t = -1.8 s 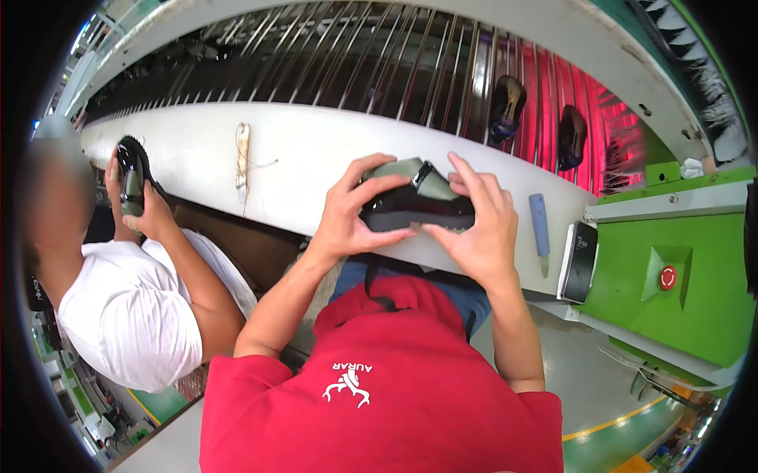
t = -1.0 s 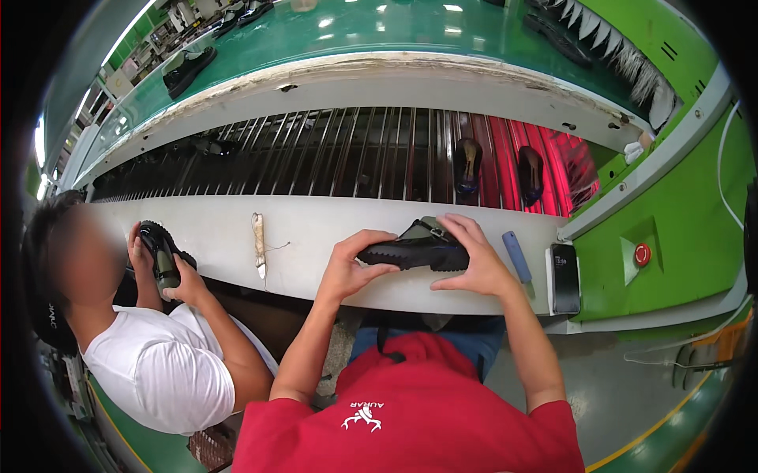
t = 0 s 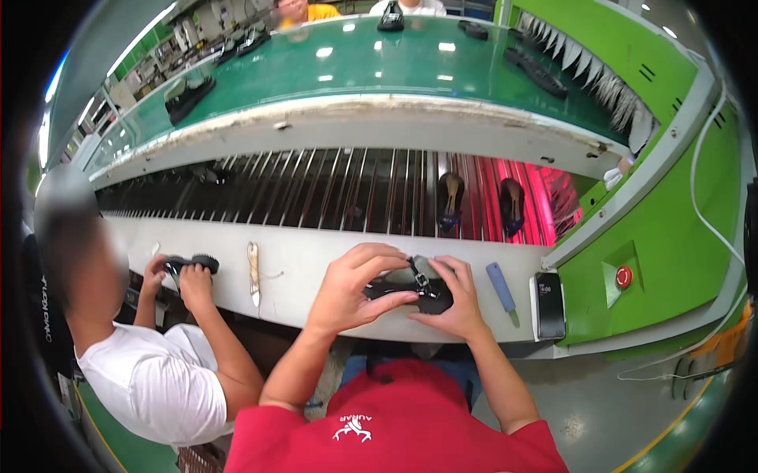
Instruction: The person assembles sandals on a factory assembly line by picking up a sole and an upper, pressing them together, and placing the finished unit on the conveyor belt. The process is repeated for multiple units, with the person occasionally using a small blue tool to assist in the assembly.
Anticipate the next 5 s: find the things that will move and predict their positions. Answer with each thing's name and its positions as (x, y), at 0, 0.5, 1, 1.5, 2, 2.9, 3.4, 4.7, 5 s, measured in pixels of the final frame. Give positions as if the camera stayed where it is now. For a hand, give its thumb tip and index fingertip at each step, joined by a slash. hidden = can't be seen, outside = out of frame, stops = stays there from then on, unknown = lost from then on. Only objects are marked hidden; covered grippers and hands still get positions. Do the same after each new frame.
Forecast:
black buckled shoe with sole on green last: (410, 286) (412, 286) (408, 290) (409, 290) (409, 293) (247, 19) (268, 70) stops
left hand: (410, 301)/(405, 273) (402, 291)/(390, 276) (400, 314)/(388, 275) (401, 308)/(382, 282) (402, 311)/(378, 286) (274, 42)/(218, 21) (291, 74)/(282, 60) (457, 254)/(456, 250) (450, 246)/(451, 242)
right hand: (413, 313)/(431, 261) (414, 313)/(433, 263) (414, 315)/(432, 265) (414, 315)/(435, 270) (413, 318)/(436, 281) (384, 304)/(387, 262) (498, 107)/(507, 83) (587, 93)/(603, 93) (574, 56)/(578, 49)

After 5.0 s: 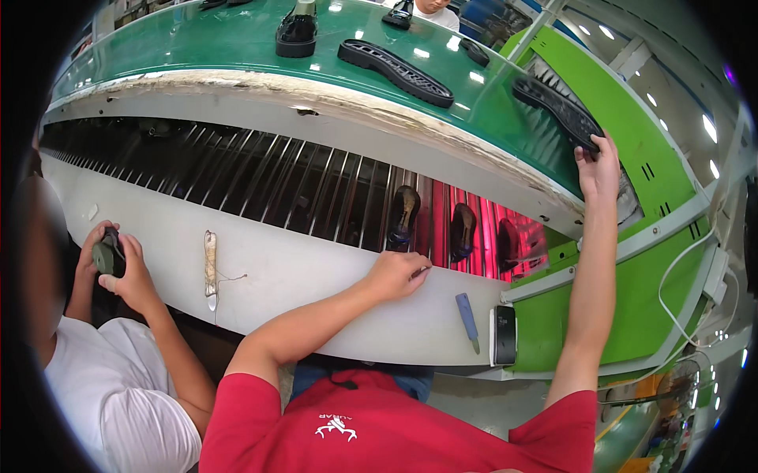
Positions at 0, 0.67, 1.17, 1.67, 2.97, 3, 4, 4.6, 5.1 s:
black rubber sole: (557, 110) (446, 288) (439, 286) (374, 286) (392, 298) (397, 292) (395, 303) (375, 293) (379, 296)
glossy black upper on green last: (462, 231) (462, 231) (462, 231) (459, 224) (432, 294) (436, 295) (436, 301) (435, 296) (435, 308)
left hand: (426, 272)/(427, 267) (434, 292)/(443, 270) (431, 280)/(442, 255) (379, 243)/(371, 235) (390, 288)/(386, 275) (395, 282)/(392, 269) (401, 258)/(397, 244) (360, 229)/(374, 231) (333, 231)/(382, 234)
right hand: (592, 133)/(594, 125) (439, 290)/(449, 276) (449, 286)/(449, 268) (443, 238)/(473, 219) (427, 308)/(450, 281) (428, 307)/(454, 280) (436, 284)/(460, 258) (430, 316)/(463, 288) (422, 342)/(460, 309)

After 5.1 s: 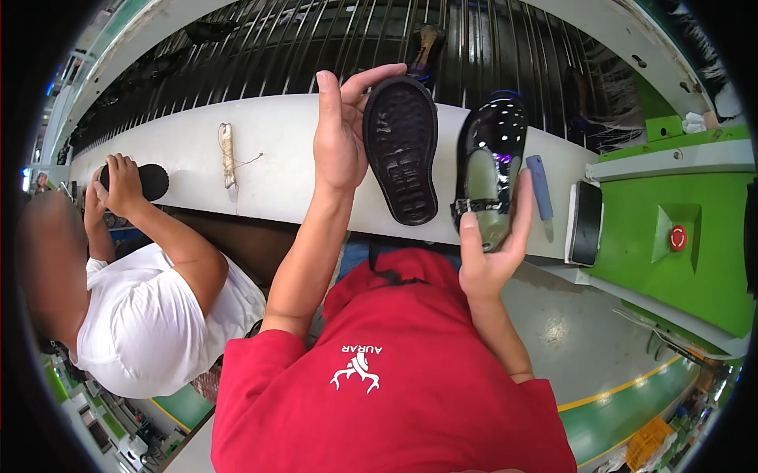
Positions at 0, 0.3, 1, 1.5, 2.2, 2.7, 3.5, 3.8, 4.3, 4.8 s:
black rubber sole: (402, 150) (394, 155) (396, 171) (397, 172) (400, 174) (426, 152) (439, 155) (405, 168) (395, 238) (400, 208)
glossy black upper on green last: (489, 169) (440, 192) (408, 204) (408, 206) (409, 209) (450, 189) (463, 190) (409, 201) (379, 276) (379, 249)
left hand: (318, 74)/(401, 70) (375, 117)/(401, 81) (428, 165)/(402, 96) (429, 167)/(405, 101) (426, 167)/(411, 113) (443, 171)/(427, 115) (423, 172)/(424, 144) (395, 185)/(366, 127) (315, 214)/(348, 186) (303, 159)/(357, 166)
right hand: (467, 216)/(524, 174) (428, 255)/(480, 191) (415, 269)/(459, 202) (415, 270)/(459, 202) (414, 271)/(460, 203) (463, 249)/(497, 177) (490, 236)/(518, 164) (425, 259)/(453, 206) (395, 243)/(399, 219) (413, 320)/(419, 225)

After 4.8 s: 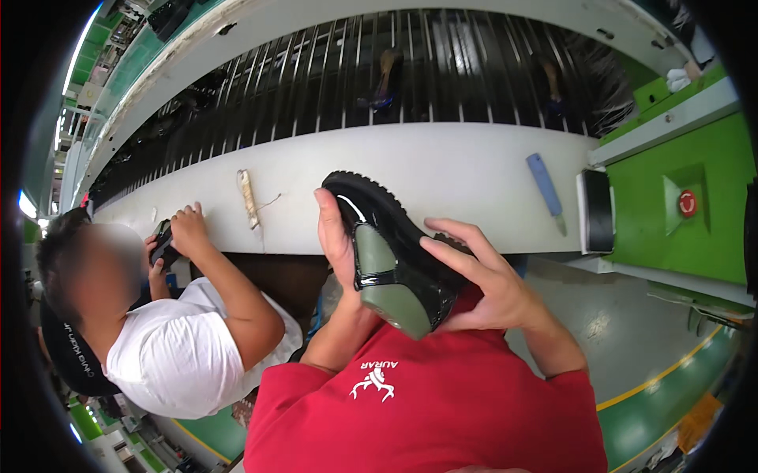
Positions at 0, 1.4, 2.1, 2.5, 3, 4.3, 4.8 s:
black rubber sole: (409, 225) (447, 167) (459, 170) (459, 208) (448, 230) (462, 224) (433, 211)
glossy black upper on green last: (391, 263) (409, 184) (426, 190) (418, 228) (428, 208) (452, 205) (443, 179)
left hand: (316, 193)/(366, 193) (437, 210)/(401, 155) (454, 223)/(418, 165) (436, 257)/(420, 186) (411, 258)/(390, 200) (448, 232)/(452, 182) (417, 219)/(386, 157)
right hand: (436, 328)/(426, 237) (466, 135)/(424, 132) (472, 155)/(438, 142) (441, 233)/(431, 178) (450, 251)/(429, 228) (459, 244)/(499, 171) (461, 223)/(483, 143)

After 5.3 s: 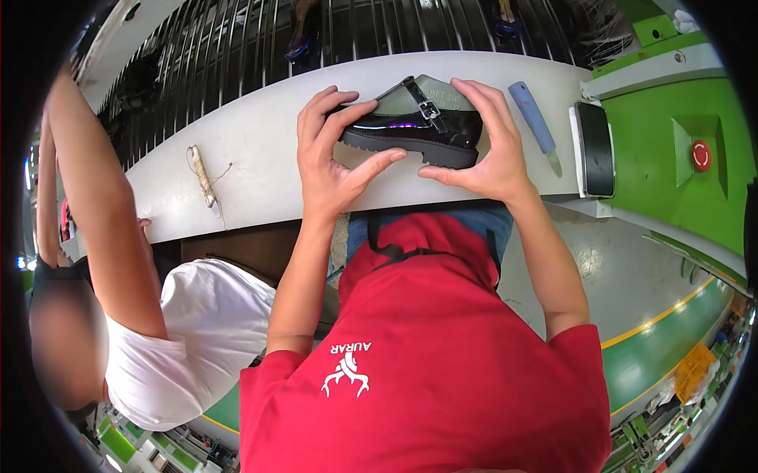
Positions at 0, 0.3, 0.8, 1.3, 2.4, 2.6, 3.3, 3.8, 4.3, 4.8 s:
black rubber sole: (409, 148) (409, 147) (427, 143) hidden hidden hidden hidden hidden hidden hidden
glossy black upper on green last: (415, 115) (414, 115) (448, 105) hidden hidden hidden hidden hidden hidden hidden
black rubber sole: hidden hidden hidden hidden outside (383, 18) (387, 73) (396, 141) (363, 115) (359, 116)
glossy black upper on green last: (507, 17) (507, 17) (507, 17) (507, 17) (507, 17) (507, 17) (507, 17) (507, 17) outside outside
left hand: (395, 152)/(371, 107) (395, 152)/(372, 112) (390, 170)/(329, 92) (393, 160)/(378, 134) (325, 90)/(322, 59) (371, 35)/outside (391, 65)/(363, 29) (364, 58)/(368, 43) (335, 58)/(336, 58) (337, 64)/(332, 60)
right hand: (426, 172)/(456, 82) (424, 174)/(456, 84) (464, 178)/(545, 72) unknown

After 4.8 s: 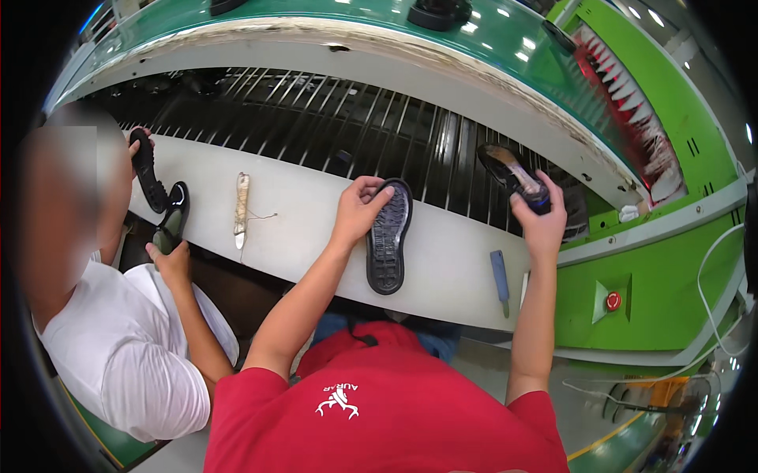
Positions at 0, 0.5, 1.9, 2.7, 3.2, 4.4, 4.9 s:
black rubber sole: (387, 235) (408, 247) (419, 244) (425, 253) (426, 253) (429, 261) (439, 255)
glossy black upper on green last: (513, 176) (460, 245) (479, 257) (449, 274) (449, 275) (451, 282) (462, 279)
left hand: (390, 190)/(385, 183) (408, 195)/(404, 183) (406, 195)/(416, 185) (441, 265)/(432, 209) (442, 262)/(433, 211) (446, 266)/(438, 224) (458, 270)/(452, 219)
right hand: (515, 200)/(530, 175) (451, 248)/(470, 218) (455, 288)/(489, 259) (409, 327)/(451, 279) (410, 328)/(450, 278) (411, 327)/(453, 279) (447, 315)/(470, 269)

